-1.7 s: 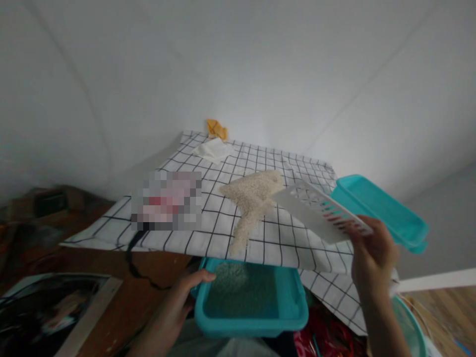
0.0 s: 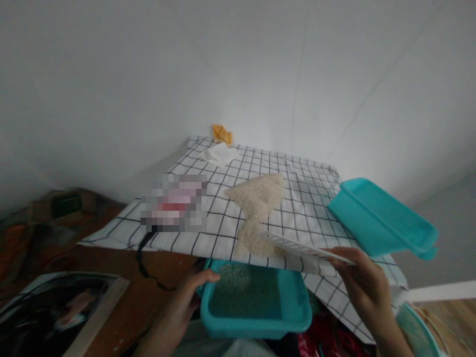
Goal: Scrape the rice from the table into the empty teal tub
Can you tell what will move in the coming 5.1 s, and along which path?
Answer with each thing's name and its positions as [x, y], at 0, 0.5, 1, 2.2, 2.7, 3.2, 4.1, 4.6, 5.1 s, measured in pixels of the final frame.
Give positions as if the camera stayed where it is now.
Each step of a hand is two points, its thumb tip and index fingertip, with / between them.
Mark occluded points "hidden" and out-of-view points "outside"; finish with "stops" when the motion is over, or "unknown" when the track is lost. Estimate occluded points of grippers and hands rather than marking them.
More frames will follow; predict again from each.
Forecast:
white slotted plastic scraper: [306, 251] [312, 264] [306, 179] [302, 240] [309, 275] [311, 179] [310, 206] [301, 231] [300, 249]
left hand: [205, 301]/[212, 282] [207, 299]/[211, 281] [211, 274]/[219, 278] [206, 298]/[212, 282] unknown
right hand: [332, 262]/[324, 257] [338, 270]/[329, 267] [321, 181]/[318, 180] [329, 255]/[324, 251] [341, 291]/[321, 282] [326, 184]/[326, 184] [330, 213]/[328, 213] [326, 242]/[322, 241] [327, 260]/[319, 257]

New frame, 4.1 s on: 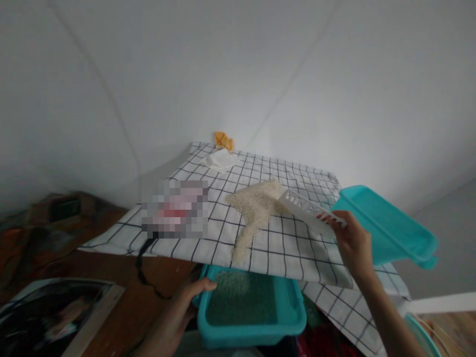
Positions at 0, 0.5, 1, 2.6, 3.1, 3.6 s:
white slotted plastic scraper: [310, 212] [301, 238] [300, 256] [306, 198] [307, 222] [298, 244]
right hand: [330, 220]/[328, 220] [326, 249]/[322, 248] [328, 268]/[319, 265] [323, 201]/[321, 200] [328, 232]/[326, 231] [325, 253]/[321, 249]

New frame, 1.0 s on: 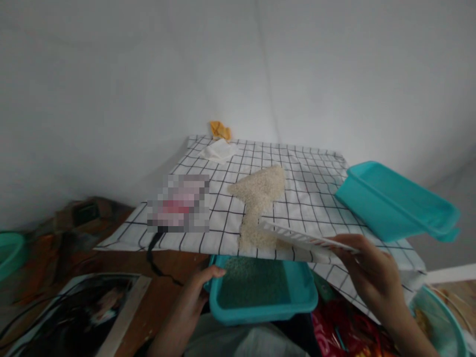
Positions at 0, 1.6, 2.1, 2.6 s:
white slotted plastic scraper: [306, 240] [311, 181] [312, 205] [304, 228]
left hand: [219, 282]/[221, 276] [213, 293]/[215, 275] [214, 290]/[217, 273] unknown
right hand: [336, 250]/[327, 247] [329, 182]/[327, 181] [336, 213]/[333, 213] [332, 235]/[329, 231]

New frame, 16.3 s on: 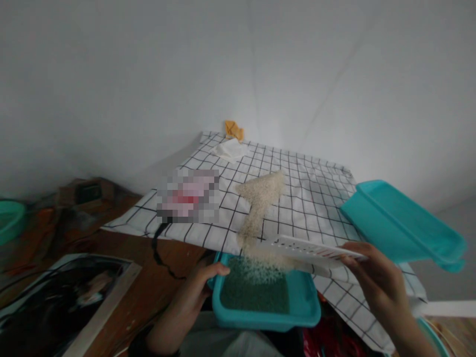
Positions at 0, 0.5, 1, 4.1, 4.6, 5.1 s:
white slotted plastic scraper: [309, 253] [324, 232] [304, 167] [307, 170] [297, 179] [298, 202]
teal tub with rice: hidden [264, 292] [256, 291] hidden [255, 287] [259, 287]
right hand: [342, 258]/[336, 255] [356, 244]/[355, 239] [322, 161]/[321, 159] [327, 173]/[325, 171] [316, 176]/[315, 175] [324, 203]/[320, 202]

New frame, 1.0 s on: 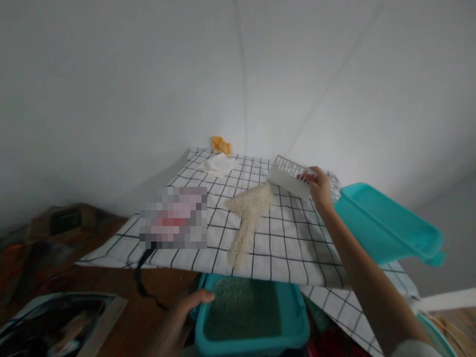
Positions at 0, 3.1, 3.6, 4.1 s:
white slotted plastic scraper: [291, 177] [293, 180] [285, 189] [287, 212]
pile of white rice: [251, 210] [251, 210] [247, 212] [245, 220]
right hand: [307, 170]/[306, 168] [312, 181]/[310, 179] [303, 185]/[301, 184] [311, 212]/[308, 210]

